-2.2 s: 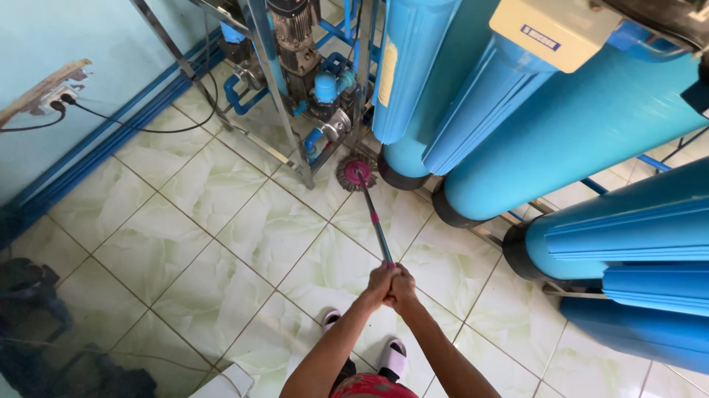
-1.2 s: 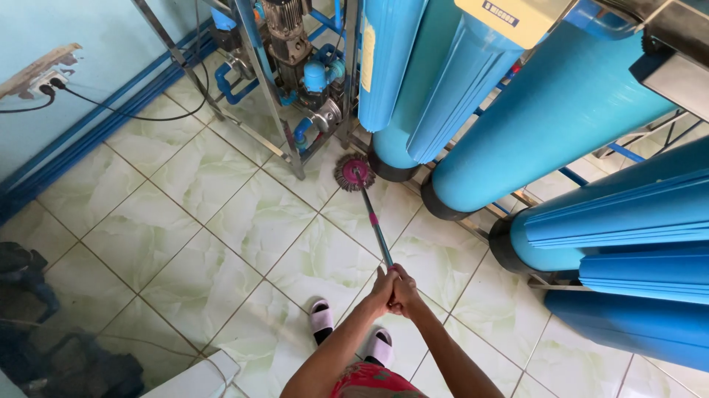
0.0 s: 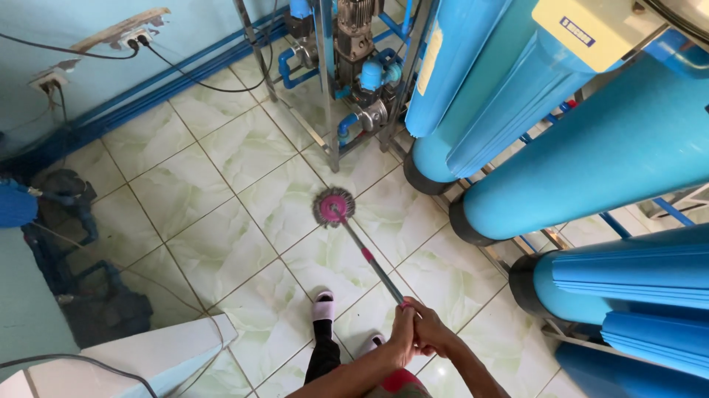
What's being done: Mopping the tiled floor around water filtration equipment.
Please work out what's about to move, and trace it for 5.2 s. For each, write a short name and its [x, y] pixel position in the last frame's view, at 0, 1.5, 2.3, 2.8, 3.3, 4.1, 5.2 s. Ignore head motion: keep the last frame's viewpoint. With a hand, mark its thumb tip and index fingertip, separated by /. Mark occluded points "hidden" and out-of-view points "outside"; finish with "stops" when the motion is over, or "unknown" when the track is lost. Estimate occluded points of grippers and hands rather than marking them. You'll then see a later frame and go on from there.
spin mop with pink head: [366, 252] [293, 159] [303, 105] [306, 95] [300, 64] [305, 68] [311, 99]
left hand: [410, 305]/[419, 313] [320, 208]/[322, 210] [320, 147]/[321, 152] [318, 134]/[323, 139] [312, 100]/[322, 111] [309, 115]/[314, 121] [318, 135]/[318, 141]
right hand: [414, 312]/[405, 297] [319, 219]/[314, 218] [319, 155]/[313, 157] [320, 137]/[313, 136] [312, 98]/[312, 106] [324, 108]/[323, 107] [320, 139]/[317, 136]

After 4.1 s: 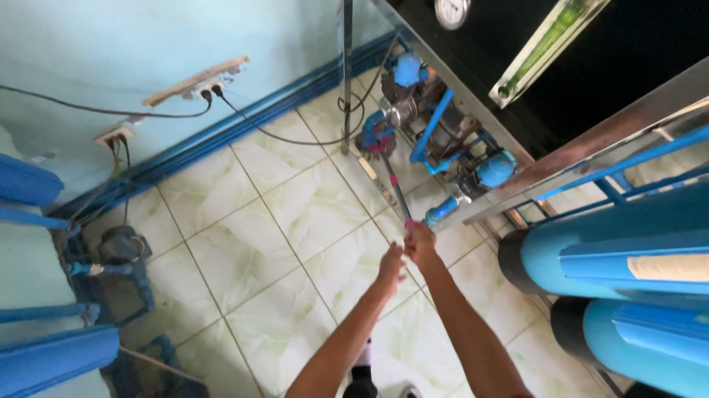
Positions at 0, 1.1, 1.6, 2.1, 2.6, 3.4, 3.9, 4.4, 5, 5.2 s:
spin mop with pink head: [393, 181] [411, 239] [407, 262] [418, 327] [411, 333] [364, 240] [383, 343] outside outside outside
left hand: [402, 250]/[402, 247] [419, 287]/[420, 297] [427, 340]/[432, 329] outside outside [387, 285]/[376, 282] [433, 389]/[441, 388] outside outside outside
right hand: [414, 231]/[412, 230] [422, 295]/[419, 291] [429, 358]/[426, 338] outside outside [387, 292]/[384, 286] outside outside outside outside

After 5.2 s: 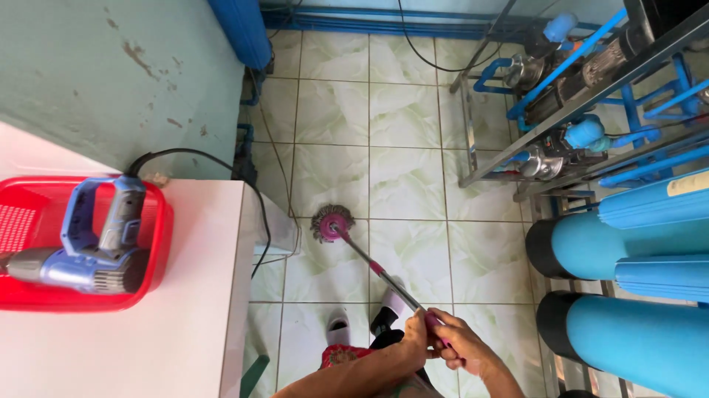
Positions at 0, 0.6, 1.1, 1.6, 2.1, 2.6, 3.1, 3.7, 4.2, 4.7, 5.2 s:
spin mop with pink head: [376, 268] [340, 219] [355, 279] [369, 337] [352, 285] [374, 324] [379, 292] [404, 280] [421, 331] [441, 255] [443, 331]
left hand: [419, 307]/[434, 322] [376, 265]/[383, 275] [389, 318]/[399, 327] [399, 377]/[412, 394] [377, 332]/[385, 344] [392, 374]/[399, 391] [394, 338]/[397, 343] [407, 323]/[410, 331] [421, 394]/[424, 392] [447, 306]/[443, 308] outside/[432, 385]
right hand: [434, 328]/[426, 311] [370, 264]/[369, 252] [402, 352]/[396, 330] outside/[412, 392] [383, 355]/[382, 344] outside/[401, 386] [403, 361]/[398, 356] [412, 343]/[408, 337] outside [444, 311]/[440, 308] outside

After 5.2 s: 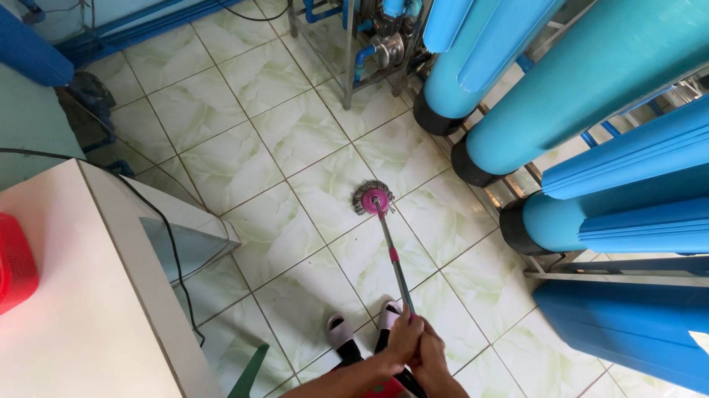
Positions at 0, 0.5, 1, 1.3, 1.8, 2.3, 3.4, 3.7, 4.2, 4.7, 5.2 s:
spin mop with pink head: [393, 253] [405, 231] [432, 257] [437, 227] [448, 223] [448, 245] [481, 251] [483, 256] [493, 276] [500, 315] [523, 296]
left hand: [420, 319]/[408, 304] [426, 290]/[421, 282] [452, 329]/[437, 306] [444, 286]/[436, 270] [449, 282]/[447, 280] [430, 299]/[430, 300] [456, 298]/[453, 289] [462, 307]/[457, 294] [460, 321]/[458, 310] [468, 371]/[466, 360] [485, 332]/[476, 331]
right hand: [419, 325]/[413, 314] [425, 295]/[418, 288] [445, 335]/[441, 323] [437, 290]/[434, 282] [442, 284]/[436, 277] [424, 305]/[424, 294] [450, 301]/[451, 293] [454, 309]/[452, 301] [449, 322]/[450, 314] [449, 371]/[452, 363] [476, 335]/[480, 328]

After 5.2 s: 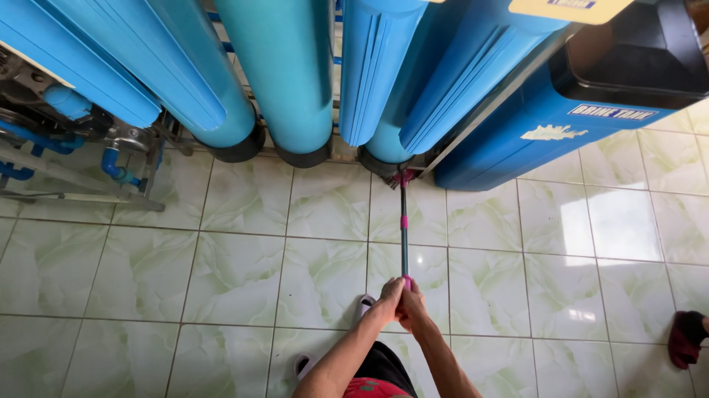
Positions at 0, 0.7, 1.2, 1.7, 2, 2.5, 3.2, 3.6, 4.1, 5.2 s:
spin mop with pink head: [404, 223] [336, 222] [291, 238] [267, 207] [268, 232] [250, 207] [231, 217] [214, 209] [207, 207] [172, 188]
left hand: [404, 280]/[402, 281] [352, 276]/[357, 287] [306, 298]/[314, 304] [292, 250]/[296, 261] [306, 282]/[314, 289] [284, 249]/[290, 257] [270, 266]/[279, 262] [252, 252]/[256, 246] [243, 251]/[244, 243] [217, 221]/[217, 213]
right hand: [402, 286]/[402, 276] [342, 300]/[342, 292] [299, 310]/[303, 305] [288, 266]/[281, 265] [297, 299]/[296, 291] [280, 257]/[277, 251] [275, 262]/[272, 257] [257, 248]/[250, 251] [247, 249]/[241, 249] [212, 217]/[207, 219]

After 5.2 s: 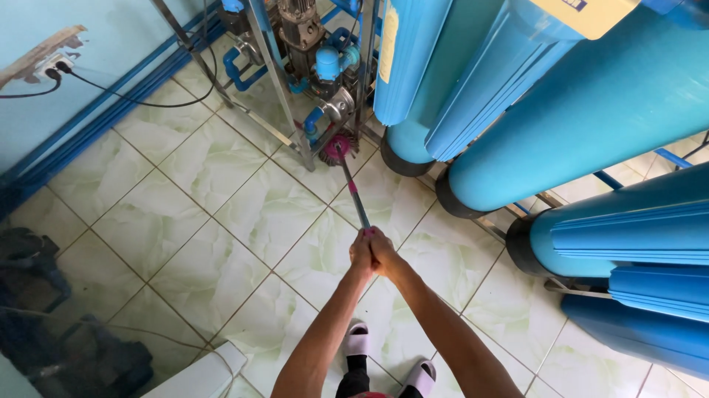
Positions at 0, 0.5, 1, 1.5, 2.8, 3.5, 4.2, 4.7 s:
spin mop with pink head: [352, 188] [358, 256] [345, 205] [363, 266] [345, 240] [315, 250] [369, 290] [371, 245]
left hand: [367, 236]/[368, 227] [379, 330]/[376, 318] [363, 261]/[360, 251] [381, 342]/[378, 331] [362, 301]/[362, 291] [348, 302]/[343, 292] [391, 366]/[387, 351] [385, 307]/[389, 301]
right hand: [370, 234]/[364, 232] [386, 327]/[383, 316] [364, 257]/[362, 248] [389, 346]/[385, 334] [367, 302]/[364, 290] [351, 303]/[346, 296] [400, 371]/[396, 359] [392, 310]/[386, 301]

